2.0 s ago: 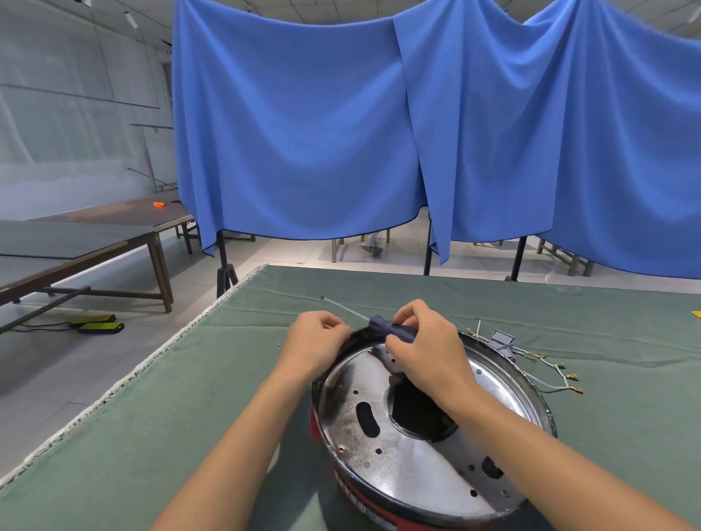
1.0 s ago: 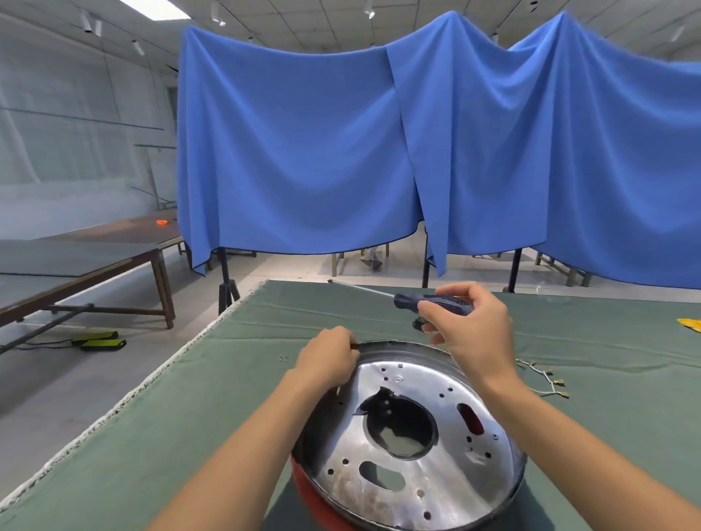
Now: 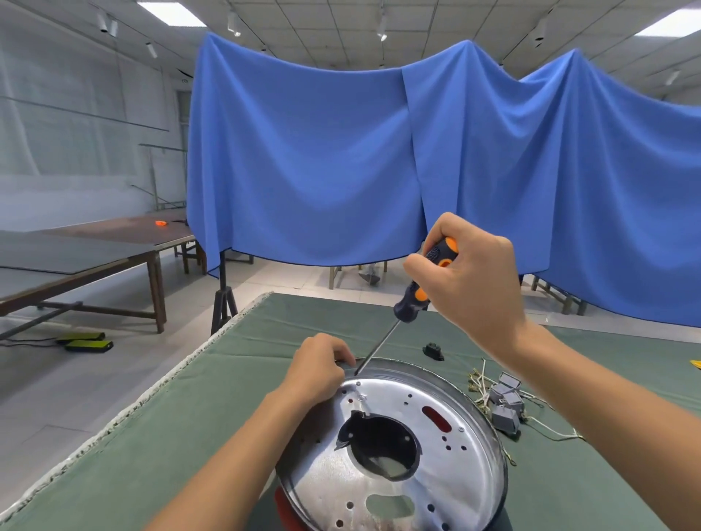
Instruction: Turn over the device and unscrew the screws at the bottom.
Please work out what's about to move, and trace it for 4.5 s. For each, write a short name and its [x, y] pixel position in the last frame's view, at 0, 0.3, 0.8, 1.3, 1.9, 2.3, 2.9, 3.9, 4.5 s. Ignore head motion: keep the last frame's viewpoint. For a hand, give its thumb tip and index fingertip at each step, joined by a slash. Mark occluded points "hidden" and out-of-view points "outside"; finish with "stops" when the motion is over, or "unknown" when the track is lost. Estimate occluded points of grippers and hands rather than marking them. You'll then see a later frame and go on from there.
round red cooker body with metal base plate: [391, 451] [394, 452] [397, 453] [397, 455] [397, 453] [398, 453] [397, 452] [397, 438] [402, 433]
navy and orange screwdriver: [405, 310] [407, 314] [403, 314] [401, 311] [400, 314] [400, 314] [395, 306] [377, 285] [386, 285]
left hand: [328, 369]/[354, 365] [341, 377]/[357, 369] [335, 378]/[358, 380] [340, 380]/[360, 379] [344, 380]/[360, 379] [341, 380]/[362, 378] [342, 379]/[359, 378] [341, 375]/[358, 372] [350, 375]/[370, 372]
right hand: [419, 256]/[431, 258] [419, 259]/[430, 261] [414, 259]/[426, 260] [414, 256]/[427, 258] [409, 257]/[421, 260] [409, 257]/[421, 260] [398, 246]/[414, 251] [378, 217]/[390, 223] [371, 240]/[395, 240]

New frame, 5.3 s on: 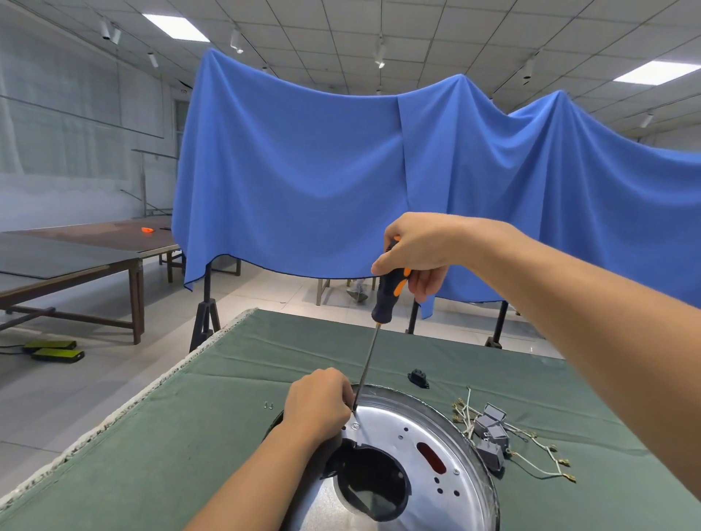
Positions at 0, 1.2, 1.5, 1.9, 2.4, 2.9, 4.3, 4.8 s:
navy and orange screwdriver: [381, 314] [376, 316] [373, 317] [376, 316] [377, 316] [377, 319] [362, 326] [363, 328]
right hand: [375, 269]/[394, 270] [367, 263]/[379, 269] [369, 255]/[394, 265] [373, 244]/[397, 258] [384, 255]/[392, 266] [383, 265]/[392, 274] [362, 298]/[370, 291] [338, 291]/[363, 282]

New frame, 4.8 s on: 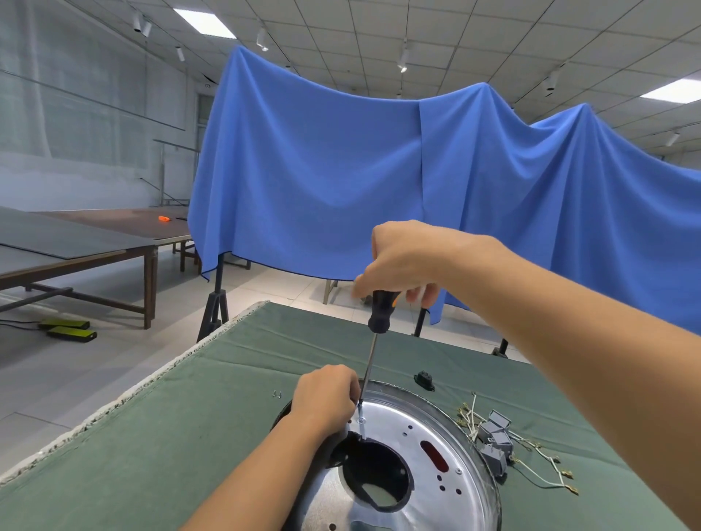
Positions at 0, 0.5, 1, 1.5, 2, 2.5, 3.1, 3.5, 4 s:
navy and orange screwdriver: [378, 323] [384, 321] [384, 318] [395, 319] [395, 315] [390, 315] [392, 314] [388, 313] [395, 311]
left hand: [347, 393]/[358, 392] [347, 391]/[359, 391] [343, 391]/[357, 391] [346, 390]/[358, 389] [344, 391]/[357, 389] [345, 396]/[358, 391] [344, 393]/[359, 390] [347, 397]/[356, 393] [364, 390]/[361, 388]
right hand: [356, 286]/[381, 278] [371, 258]/[398, 268] [375, 263]/[397, 269] [401, 261]/[410, 263] [381, 272]/[404, 265] [388, 264]/[393, 267] [373, 261]/[397, 256] [374, 261]/[391, 257] [399, 253]/[398, 254]

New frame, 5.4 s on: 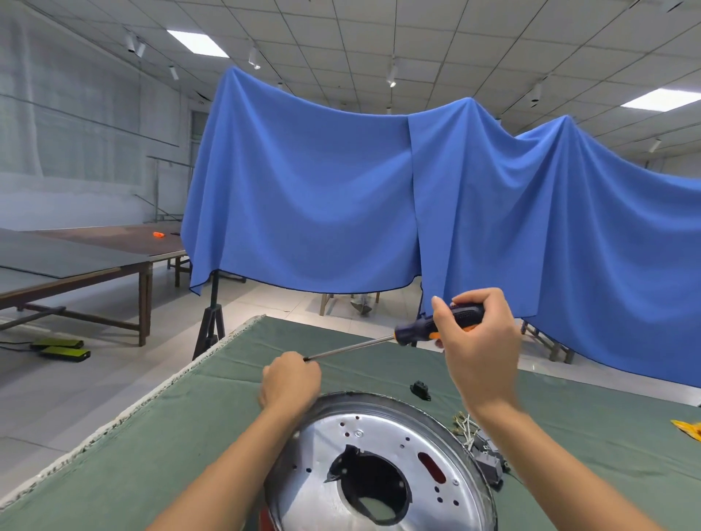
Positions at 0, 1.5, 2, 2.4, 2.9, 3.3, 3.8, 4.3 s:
round red cooker body with metal base plate: [379, 471] [385, 490] [385, 491] [386, 492] [380, 499] [366, 493] [370, 493] [380, 496]
navy and orange screwdriver: [403, 335] [347, 400] [349, 400] [350, 400] [381, 381] [408, 372] [410, 390] [422, 370]
small metal screw: [307, 359] hidden hidden [268, 409] stops
left hand: [303, 363]/[304, 378] [264, 399]/[270, 398] [266, 402]/[272, 405] [248, 401]/[263, 390] [303, 413]/[301, 423] [278, 413]/[279, 416] [308, 399]/[301, 402] [345, 393]/[336, 392]
right hand: [434, 296]/[454, 305] [345, 413]/[362, 403] [344, 415]/[363, 405] [346, 418]/[364, 406] [392, 393]/[402, 388] [425, 384]/[436, 380] [430, 392]/[440, 389] [452, 359]/[463, 365]

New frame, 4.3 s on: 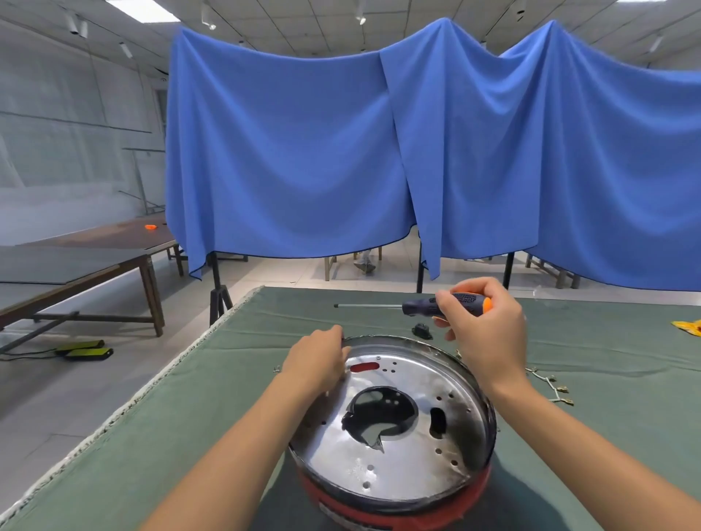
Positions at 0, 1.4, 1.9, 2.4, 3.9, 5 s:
round red cooker body with metal base plate: [391, 429] [392, 437] [393, 437] [394, 428] [400, 415] [401, 414]
navy and orange screwdriver: [411, 308] [392, 305] [395, 308] [346, 277] [361, 268] [360, 267]
left hand: [344, 343]/[336, 344] [333, 365]/[344, 354] [344, 368]/[355, 361] [352, 367]/[348, 358] [341, 355]/[356, 342] [340, 354]/[358, 340]
right hand: [438, 292]/[450, 295] [406, 246]/[421, 258] [406, 248]/[423, 260] [340, 212]/[344, 212] [346, 235]/[365, 221] [336, 231]/[361, 223]

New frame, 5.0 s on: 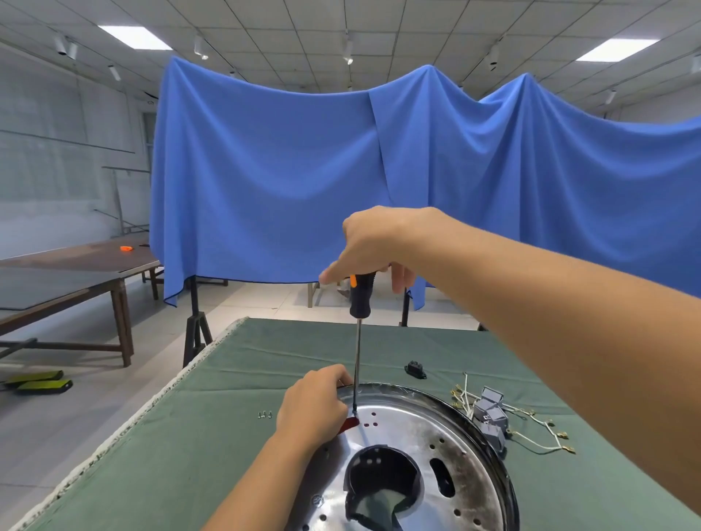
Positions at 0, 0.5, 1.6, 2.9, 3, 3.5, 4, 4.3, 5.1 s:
navy and orange screwdriver: [360, 310] [371, 315] [355, 317] [368, 312] stops
right hand: [336, 271]/[363, 264] [369, 247]/[377, 258] [342, 276]/[339, 260] [346, 243]/[366, 252] [361, 247]/[367, 252] [362, 265]/[369, 270] [360, 261]/[383, 266] [356, 268]/[381, 268] [361, 248]/[372, 254]

